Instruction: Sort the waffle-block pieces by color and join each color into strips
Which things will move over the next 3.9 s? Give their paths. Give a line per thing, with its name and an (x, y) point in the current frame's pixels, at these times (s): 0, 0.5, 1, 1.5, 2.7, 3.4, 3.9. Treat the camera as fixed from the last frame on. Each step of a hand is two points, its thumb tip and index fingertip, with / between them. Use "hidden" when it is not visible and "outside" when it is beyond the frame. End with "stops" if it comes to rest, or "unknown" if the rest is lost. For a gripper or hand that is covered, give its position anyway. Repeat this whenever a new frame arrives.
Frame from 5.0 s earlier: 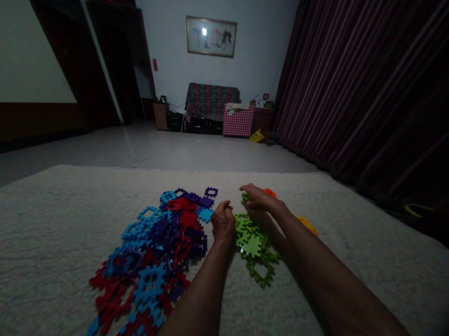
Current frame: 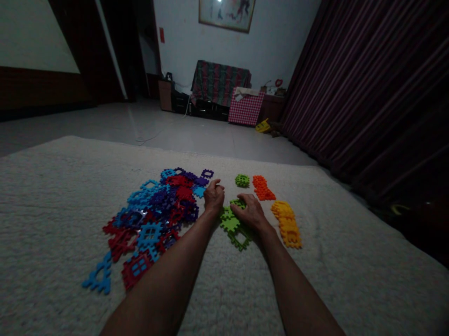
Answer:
green square frame piece: (237, 205) (235, 204) (237, 202) (243, 199) (243, 178) stops
right hand: (233, 205)/(236, 197) (233, 207)/(234, 197) (234, 205)/(235, 195) (241, 203)/(246, 191) (244, 178)/(250, 175) (230, 222)/(226, 208) (228, 222)/(222, 211)

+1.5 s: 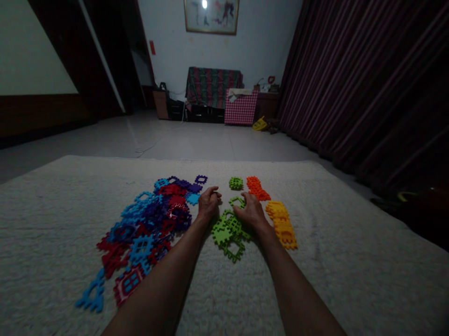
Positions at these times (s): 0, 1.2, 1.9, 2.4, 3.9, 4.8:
green square frame piece: (237, 203) (235, 181) (235, 181) (235, 181) hidden hidden
green window waffle piece: hidden hidden (227, 221) (222, 221) (239, 186) (237, 188)
left hand: (216, 195)/(219, 188) (216, 195)/(220, 188) (211, 192)/(210, 185) (210, 191)/(209, 185) (212, 191)/(211, 185) (212, 192)/(213, 184)
right hand: (236, 206)/(239, 194) (237, 181)/(243, 178) (223, 228)/(218, 214) (220, 228)/(215, 217) (234, 189)/(243, 182) (238, 223)/(239, 207)

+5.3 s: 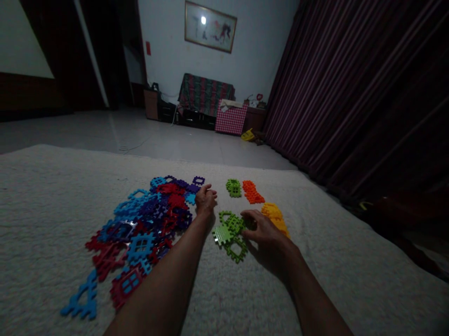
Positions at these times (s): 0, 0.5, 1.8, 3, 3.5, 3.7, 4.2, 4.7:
green square waffle piece: (248, 224) hidden (237, 192) (235, 195) (235, 195) (235, 195) (235, 195) hidden
green lattice waffle piece: (235, 225) (235, 225) (235, 225) (236, 226) (239, 212) (239, 211) (243, 213) (238, 199)

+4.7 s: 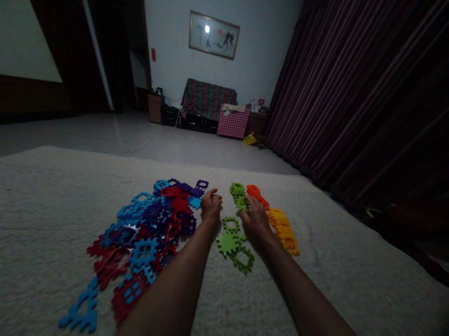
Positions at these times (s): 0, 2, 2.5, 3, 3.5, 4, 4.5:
green square frame piece: (231, 225) hidden (240, 220) (245, 206) stops
left hand: (218, 197)/(217, 190) (218, 197)/(217, 190) (218, 198)/(218, 190) (218, 197)/(218, 190) (218, 198)/(218, 190) (218, 199)/(219, 191) (221, 213)/(226, 203)

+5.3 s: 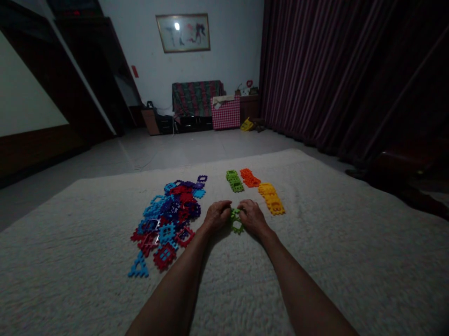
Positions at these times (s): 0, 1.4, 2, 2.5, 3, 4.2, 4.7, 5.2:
green round-hole waffle piece: (237, 225) (248, 204) (245, 205) (247, 204) (240, 187) (237, 189) (237, 189) hidden
solid green waffle piece: (221, 213) (221, 213) (221, 213) (221, 213) (221, 213) (221, 213) (218, 211) (240, 190)
left hand: (228, 210)/(233, 203) (225, 207)/(226, 201) (225, 207)/(227, 200) (225, 207)/(227, 200) (223, 206)/(226, 199) (213, 200)/(216, 194) stops
right hand: (243, 212)/(237, 210) (251, 211)/(245, 199) (247, 207)/(244, 205) (246, 205)/(252, 195) (239, 190)/(243, 182) (233, 201)/(232, 196) (221, 216)/(220, 206) (239, 193)/(244, 186)

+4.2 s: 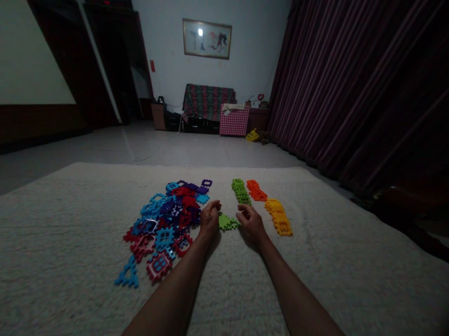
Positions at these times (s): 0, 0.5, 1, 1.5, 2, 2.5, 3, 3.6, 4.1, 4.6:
solid green waffle piece: (224, 221) (225, 222) (247, 202) stops
green triangular waffle piece: (234, 224) (234, 224) (234, 224) (234, 224) (232, 224) (229, 223) (245, 212) (251, 213) stops
left hand: (217, 208)/(220, 203) (216, 207)/(219, 202) (218, 207)/(219, 202) (219, 207)/(220, 202) (218, 207)/(220, 201) (218, 207)/(220, 202) (220, 207)/(220, 202) (220, 208)/(221, 202) (220, 211)/(224, 205) (220, 218)/(226, 210)
right hand: (238, 214)/(237, 208) (224, 228)/(225, 217) (245, 205)/(250, 199) (247, 208)/(251, 202) (226, 228)/(233, 217) (224, 223)/(229, 219) (240, 216)/(240, 205) (239, 217)/(236, 209) (234, 224)/(229, 224) (235, 224)/(230, 225)

